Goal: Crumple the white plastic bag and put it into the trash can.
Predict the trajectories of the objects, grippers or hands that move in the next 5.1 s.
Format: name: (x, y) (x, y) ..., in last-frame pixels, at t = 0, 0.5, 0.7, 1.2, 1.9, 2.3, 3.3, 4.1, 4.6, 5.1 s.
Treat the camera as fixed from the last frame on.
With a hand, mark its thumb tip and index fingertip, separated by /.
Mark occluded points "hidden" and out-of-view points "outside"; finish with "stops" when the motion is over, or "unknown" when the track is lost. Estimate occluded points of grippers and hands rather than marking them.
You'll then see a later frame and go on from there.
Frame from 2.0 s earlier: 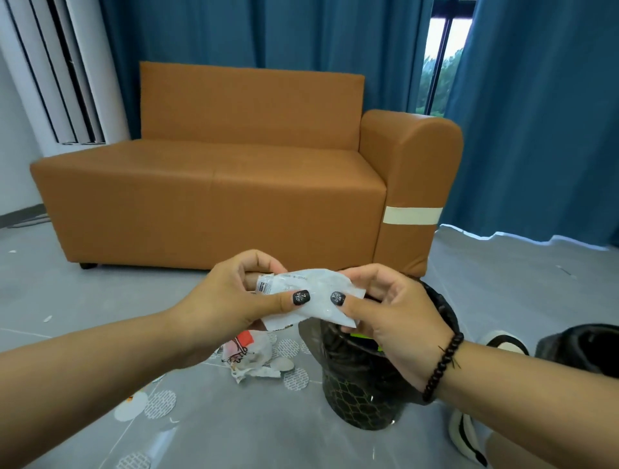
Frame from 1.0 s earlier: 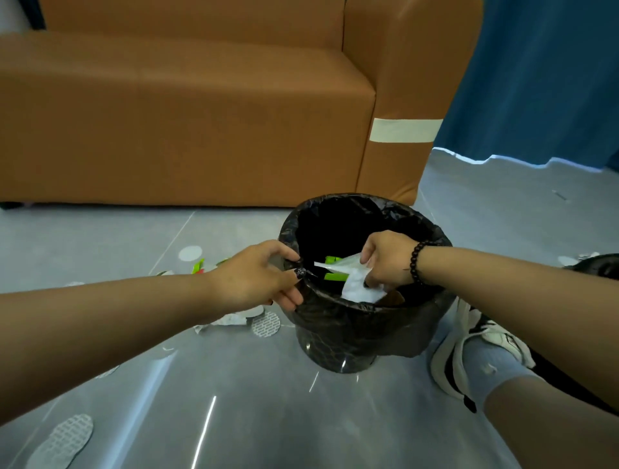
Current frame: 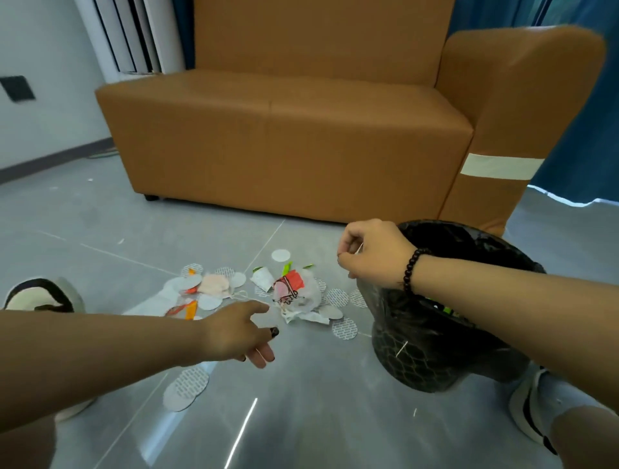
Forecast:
white plastic bag with red print: (298, 295) (298, 295) (284, 293) (301, 314) (326, 297) (371, 279) (296, 284) (400, 306) (306, 292) (343, 260)
left hand: (280, 327)/(271, 306) (204, 368)/(205, 351) (211, 359)/(214, 345) (208, 348)/(212, 339) (325, 301)/(298, 244) (333, 232)/(343, 197) (250, 208)/(242, 208) (406, 410)/(421, 382) (289, 260)/(290, 269) (345, 269)/(351, 255)
right hand: (342, 253)/(340, 257) (288, 307)/(285, 302) (283, 292)/(283, 272) (278, 291)/(281, 286) (337, 238)/(330, 243) (451, 219)/(451, 195) (311, 351)/(282, 315) (393, 289)/(381, 268) (334, 353)/(346, 376) (391, 257)/(403, 286)

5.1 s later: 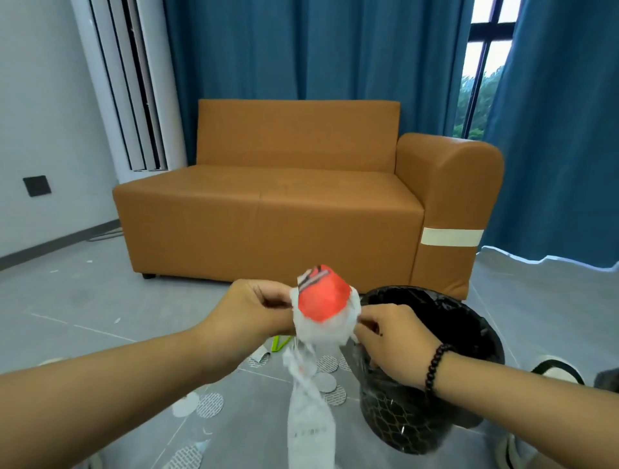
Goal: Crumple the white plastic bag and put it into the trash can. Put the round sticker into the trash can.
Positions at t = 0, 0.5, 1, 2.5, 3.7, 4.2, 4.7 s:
white plastic bag with red print: (322, 324) (303, 303) (325, 258) (348, 319) hidden (420, 348) (420, 348)
left hand: (318, 329)/(320, 319) (276, 305)/(277, 310) (328, 281)/(333, 270) (325, 319)/(328, 310) (239, 400)/(237, 390) (178, 449)/(187, 418) (182, 467)/(169, 439)
right hand: (354, 319)/(365, 340) (323, 314)/(330, 333) (349, 278)/(333, 291) (335, 302)/(335, 296) (357, 337)/(342, 339) (281, 411)/(281, 415) (314, 400)/(315, 396)

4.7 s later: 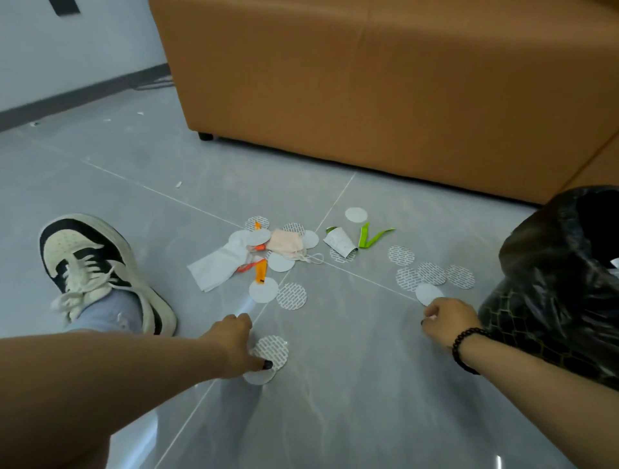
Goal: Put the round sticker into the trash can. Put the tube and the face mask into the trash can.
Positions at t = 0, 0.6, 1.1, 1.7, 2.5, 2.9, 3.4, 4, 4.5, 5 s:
pair of round stickers: (267, 358) (264, 359) (267, 367) (292, 378) (425, 366) outside (618, 330) outside outside hidden
small bunch of round stickers: (429, 296) (433, 300) (431, 328) (418, 308) (467, 346) outside outside hidden hidden hidden
left hand: (272, 362)/(252, 326) (266, 369)/(258, 337) (270, 369)/(265, 342) (296, 386)/(290, 369) (453, 407)/(433, 376) outside outside/(618, 301) (602, 324)/(583, 261) (499, 347)/(495, 309) (328, 308)/(288, 281)
right hand: (428, 319)/(424, 313) (426, 307)/(457, 304) (423, 327)/(441, 325) (410, 314)/(427, 298) (496, 354)/(487, 337) outside outside outside outside (425, 257)/(434, 241)

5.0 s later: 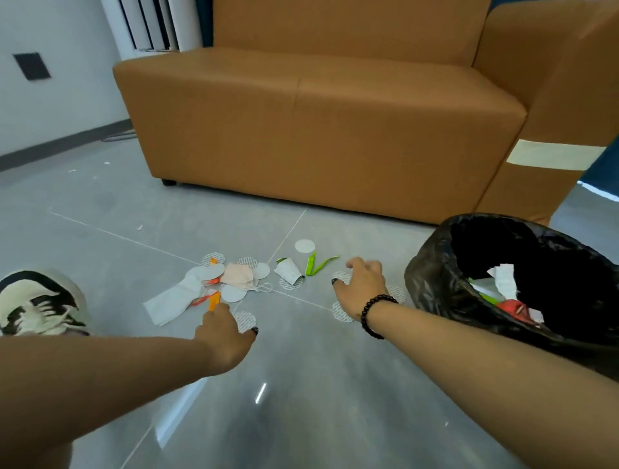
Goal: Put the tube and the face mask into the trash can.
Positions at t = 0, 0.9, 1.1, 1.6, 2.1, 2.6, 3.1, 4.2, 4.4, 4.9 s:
white and green tube: (288, 271) (288, 271) (288, 271) (288, 270) (302, 278) (336, 297) (447, 347) (384, 307) (362, 319) (470, 250)
pale pink face mask: (238, 276) (238, 276) (288, 292) (275, 291) (290, 371) (293, 387) stops
orange and clear plastic wrapper with round stickers: (214, 301) (242, 306) (260, 316) (247, 415) stops
white rectangular sheet: (172, 301) (203, 294) (218, 297) (194, 286) (218, 347) (237, 362) stops
green plastic strip: (315, 265) (315, 265) (315, 265) (321, 261) (338, 325) (340, 348) stops
small orange and red wrapper: (213, 261) (213, 261) (270, 269) (262, 265) (291, 315) (293, 327) stops
plain white round sticker: (305, 246) (305, 246) (305, 246) (296, 252) (310, 313) stops
printed round sticker: (213, 259) (213, 259) (213, 259) (219, 257) (250, 307) hidden hidden hidden hidden hidden
left hand: (257, 326)/(225, 307) (265, 321)/(244, 274) (284, 324)/(263, 277) (248, 278)/(235, 261) (279, 332)/(266, 309) (300, 286)/(300, 300) (406, 300)/(406, 276) (356, 314)/(354, 298) (342, 314)/(340, 301) (363, 306)/(365, 281)
right hand: (336, 277)/(346, 263) (311, 320)/(313, 293) (311, 286)/(311, 265) (277, 275)/(286, 258) (300, 343)/(291, 316) (325, 314)/(334, 287) (452, 347)/(412, 307) (387, 320)/(368, 287) (392, 336)/(365, 312) (489, 254)/(485, 275)

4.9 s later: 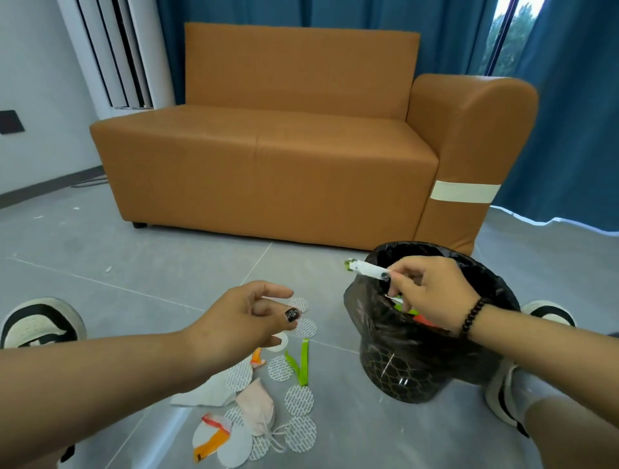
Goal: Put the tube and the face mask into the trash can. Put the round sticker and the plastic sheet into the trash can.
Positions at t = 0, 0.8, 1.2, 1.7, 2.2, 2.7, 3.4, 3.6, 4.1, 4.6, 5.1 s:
pale pink face mask: (255, 406) (255, 406) (258, 405) (265, 369) (371, 386) (434, 299) (441, 303) stops
orange and clear plastic wrapper with round stickers: (212, 441) (212, 441) (212, 441) (212, 441) (212, 441) (212, 441) (214, 439) (217, 437) (228, 430) (228, 437) (240, 428)
bunch of round stickers: (240, 446) (240, 446) (240, 446) (240, 446) (240, 446) (240, 446) (240, 446) (240, 446) (240, 446) (261, 433) (272, 437)
left hand: (292, 316)/(296, 298) (262, 326)/(269, 335) (229, 357)/(236, 355) (247, 350)/(234, 334) (347, 362)/(346, 349) (282, 388)/(275, 365) (214, 443)/(222, 412) (220, 431)/(214, 417) (222, 438)/(249, 401) (226, 441)/(230, 420) (240, 432)/(240, 407)
right hand: (391, 272)/(388, 288) (280, 333)/(284, 329) (261, 394)/(275, 397) (274, 356)/(278, 357) (371, 355)/(375, 357) (434, 274)/(438, 268) (288, 433)/(296, 399) (288, 445)/(298, 406) (300, 446)/(313, 410) (268, 446)/(270, 403) (275, 440)/(288, 414)

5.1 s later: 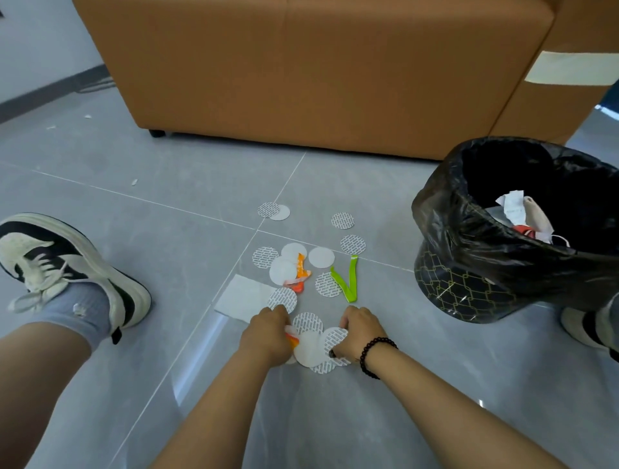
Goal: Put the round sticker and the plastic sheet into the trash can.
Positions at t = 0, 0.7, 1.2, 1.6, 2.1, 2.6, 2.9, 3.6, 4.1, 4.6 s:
orange and clear plastic wrapper with round stickers: (292, 339) (285, 327) (310, 330) (310, 330) (439, 202) (489, 220) stops
bunch of round stickers: (324, 348) (332, 356) (345, 356) (393, 329) (584, 227) (527, 203) (533, 230) stops
pair of printed round stickers: hidden hidden hidden (361, 344) (361, 344) (361, 344) (361, 344) (361, 344) (348, 342) (362, 323)
printed round sticker: (282, 300) (282, 300) (282, 300) (282, 300) (282, 300) (282, 300) (282, 300) (282, 300) (285, 299) (323, 309)
left hand: (291, 342)/(289, 320) (281, 339)/(265, 332) (321, 347)/(303, 307) (321, 342)/(296, 322) (463, 208)/(440, 199) (491, 181)/(465, 167) (435, 223)/(433, 214) (257, 305)/(252, 298) (291, 301)/(280, 281) (321, 290)/(327, 294)
right hand: (329, 351)/(341, 329) (333, 359)/(331, 332) (350, 357)/(350, 342) (402, 325)/(401, 318) (607, 228)/(608, 230) (548, 197)/(550, 203) (559, 203)/(568, 187) (347, 310)/(350, 295) (345, 350)/(363, 320) (366, 319)/(364, 309)

